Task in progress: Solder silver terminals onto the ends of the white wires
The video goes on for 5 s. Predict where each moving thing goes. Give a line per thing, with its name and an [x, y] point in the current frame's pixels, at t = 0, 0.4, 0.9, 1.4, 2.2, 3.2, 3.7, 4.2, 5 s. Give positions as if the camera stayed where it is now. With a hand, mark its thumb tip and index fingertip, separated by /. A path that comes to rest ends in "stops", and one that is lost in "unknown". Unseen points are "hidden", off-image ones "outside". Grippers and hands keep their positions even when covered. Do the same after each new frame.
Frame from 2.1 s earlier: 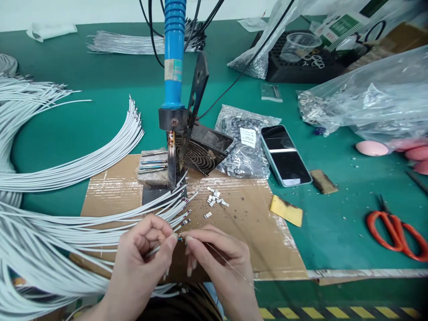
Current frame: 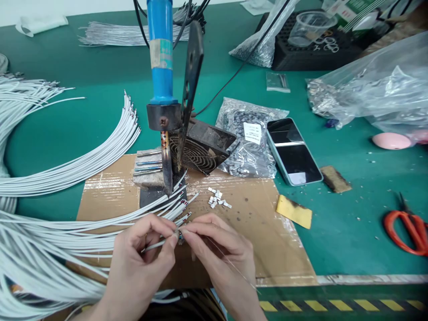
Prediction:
thin solder wire: [226, 259] [209, 230] [207, 241] [209, 232] stops
white wire: [154, 246] [150, 232] [145, 217] [144, 211] stops
silver terminal: [180, 235] [177, 220] [172, 203] [172, 199] stops
left hand: [181, 236]/[175, 245] [174, 222]/[166, 231] [166, 205]/[162, 212] [167, 199]/[161, 206] [164, 199]/[161, 205] [166, 199]/[162, 206] [163, 198]/[162, 205] [166, 200]/[163, 207] [167, 200]/[165, 207]
right hand: [186, 230]/[178, 228] [216, 219]/[209, 232] [190, 215]/[192, 234] [188, 206]/[192, 221] [188, 206]/[192, 220] [186, 206]/[190, 220] stops

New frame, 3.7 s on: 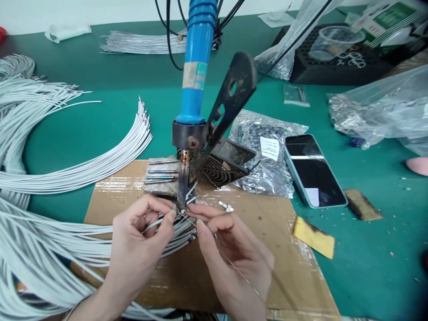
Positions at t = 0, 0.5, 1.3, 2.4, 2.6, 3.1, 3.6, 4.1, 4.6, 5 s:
right hand: [200, 221]/[203, 241] [197, 222]/[201, 240] [197, 222]/[200, 239] [196, 221]/[199, 237] [196, 222]/[199, 237] [195, 220]/[198, 236] [196, 220]/[197, 235] [195, 220]/[196, 236] stops

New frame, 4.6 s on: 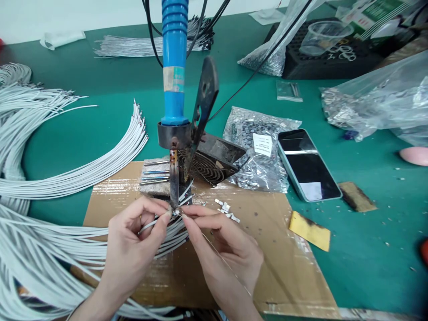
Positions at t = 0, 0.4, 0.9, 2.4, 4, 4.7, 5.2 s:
thin solder wire: [217, 254] [218, 255] [224, 269] [319, 294] [257, 276] [224, 287] [224, 300]
white wire: [147, 226] [148, 227] [156, 252] [167, 276] outside hidden hidden
silver terminal: [177, 212] [177, 212] [184, 236] [199, 247] outside hidden hidden
silver terminal: hidden hidden hidden [217, 235] [212, 251] [181, 266] [172, 277]
left hand: [169, 213]/[169, 221] [169, 214]/[167, 221] [178, 234]/[175, 245] [143, 261]/[149, 256] outside [166, 262]/[162, 274] [171, 273]/[162, 290]
right hand: [188, 218]/[187, 232] [188, 219]/[187, 233] [192, 226]/[190, 242] [325, 253]/[254, 244] [213, 246]/[211, 246] [179, 262]/[175, 265] [171, 277]/[165, 285]

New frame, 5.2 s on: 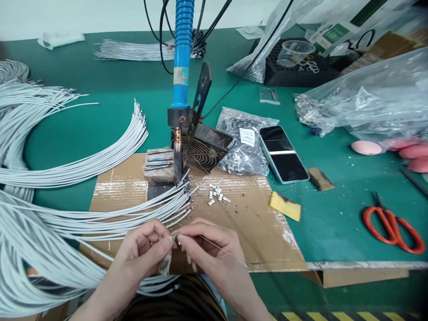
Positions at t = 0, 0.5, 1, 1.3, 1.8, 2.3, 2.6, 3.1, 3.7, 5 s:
thin solder wire: [219, 248] [228, 258] [211, 264] [215, 269] [223, 260] [223, 251] [224, 258] [216, 250] [230, 245] [209, 222]
white wire: [155, 248] [156, 252] [157, 249] [155, 248] [154, 250] [153, 247] [154, 248] [160, 248] [157, 246] [158, 225]
silver terminal: [177, 238] [179, 240] [177, 235] [176, 234] [178, 234] [179, 233] [179, 234] [182, 238] [186, 232] [183, 216]
left hand: [176, 233]/[168, 251] [177, 235]/[171, 254] [174, 231]/[175, 246] [175, 228]/[172, 237] [174, 230]/[170, 240] [182, 231]/[171, 239] [183, 232]/[173, 240] [179, 227]/[172, 240] [181, 232]/[175, 240] [181, 217]/[174, 225]
right hand: [176, 238]/[172, 243] [180, 242]/[172, 247] [183, 238]/[176, 243] [183, 240]/[173, 242] [186, 233]/[178, 234] [181, 237]/[175, 235] [183, 236]/[175, 236] [201, 248]/[182, 240] [189, 227]/[185, 230] [213, 215]/[200, 210]

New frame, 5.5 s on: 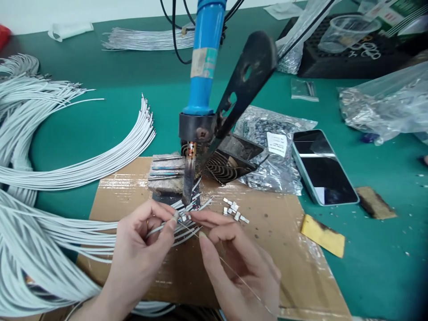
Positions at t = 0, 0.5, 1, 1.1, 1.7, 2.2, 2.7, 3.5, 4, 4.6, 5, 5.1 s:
thin solder wire: [229, 267] [230, 250] [234, 253] [234, 252] [232, 251] stops
white wire: [155, 230] [160, 219] stops
silver terminal: [185, 218] [188, 209] stops
left hand: [177, 217]/[173, 228] [185, 208]/[179, 216] [181, 203]/[176, 213] [183, 204]/[177, 212] [186, 208]/[177, 214] [184, 209]/[177, 215] [184, 211]/[180, 216] [184, 211]/[179, 217] [181, 207]/[177, 216] [184, 210]/[178, 217] stops
right hand: [205, 233]/[206, 254] [207, 221]/[211, 239] [207, 220]/[211, 237] [207, 220]/[211, 236] [206, 220]/[210, 236] [206, 220]/[210, 238] [204, 219]/[208, 235] [203, 220]/[207, 236] [203, 220]/[206, 236] [202, 219]/[205, 235] stops

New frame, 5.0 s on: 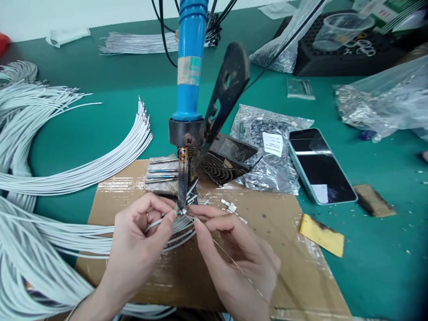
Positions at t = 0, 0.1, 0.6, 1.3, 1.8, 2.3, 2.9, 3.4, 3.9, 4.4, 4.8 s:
thin solder wire: [225, 253] [225, 253] [225, 253] [224, 253] [234, 265] [239, 287] [312, 289] [267, 274] [255, 277] [229, 300] [233, 308]
white wire: [154, 224] [154, 224] [154, 225] [155, 225] [161, 249] [162, 298] [176, 290] outside [177, 286] stops
white wire: hidden hidden hidden hidden hidden hidden [164, 261] [164, 261] [153, 277] [155, 285] [156, 291]
silver terminal: [184, 211] [184, 211] [184, 212] [185, 212] [194, 229] [194, 265] [201, 270] [200, 318] [193, 266] stops
silver terminal: hidden hidden hidden hidden hidden hidden hidden [224, 216] [212, 253] [180, 282] [184, 291]
left hand: [179, 213]/[175, 220] [180, 213]/[175, 219] [180, 211]/[176, 220] [179, 214]/[175, 221] [182, 229]/[178, 240] [183, 275]/[175, 279] [157, 281]/[163, 279] [150, 319]/[150, 316] [181, 269]/[171, 274] [182, 285]/[166, 295] [184, 292]/[169, 303]
right hand: [197, 222]/[199, 237] [197, 220]/[199, 237] [197, 221]/[198, 234] [196, 220]/[197, 234] [206, 223]/[200, 233] [200, 244]/[203, 269] [312, 251]/[251, 245] [223, 222]/[226, 224] [210, 250]/[208, 251] [179, 280]/[171, 281] [180, 293]/[176, 295]

